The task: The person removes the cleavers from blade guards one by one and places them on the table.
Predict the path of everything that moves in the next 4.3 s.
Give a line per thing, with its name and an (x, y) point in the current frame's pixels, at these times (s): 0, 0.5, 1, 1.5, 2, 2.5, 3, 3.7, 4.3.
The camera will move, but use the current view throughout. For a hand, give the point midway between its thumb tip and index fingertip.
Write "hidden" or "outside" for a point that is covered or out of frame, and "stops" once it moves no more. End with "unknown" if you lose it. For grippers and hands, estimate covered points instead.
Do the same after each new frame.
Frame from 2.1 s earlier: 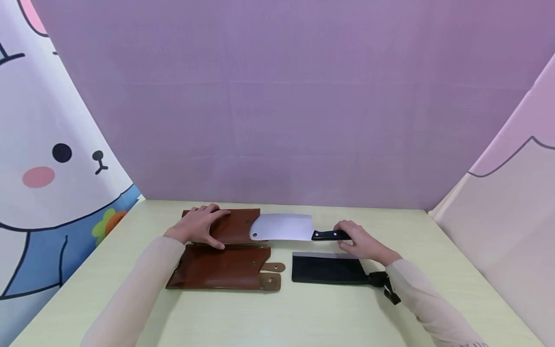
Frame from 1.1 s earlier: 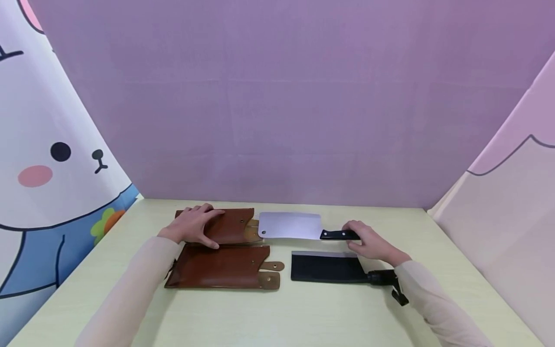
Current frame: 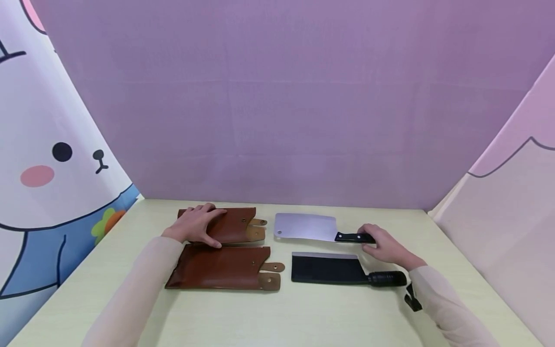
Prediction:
silver cleaver with black handle: (321, 228) (328, 230) (335, 230) stops
brown leather blade guard: (224, 225) (228, 224) (232, 223) (234, 223) stops
left hand: (221, 228) (225, 226) (230, 225) (233, 225) (235, 227) stops
right hand: (359, 241) (366, 242) (374, 244) stops

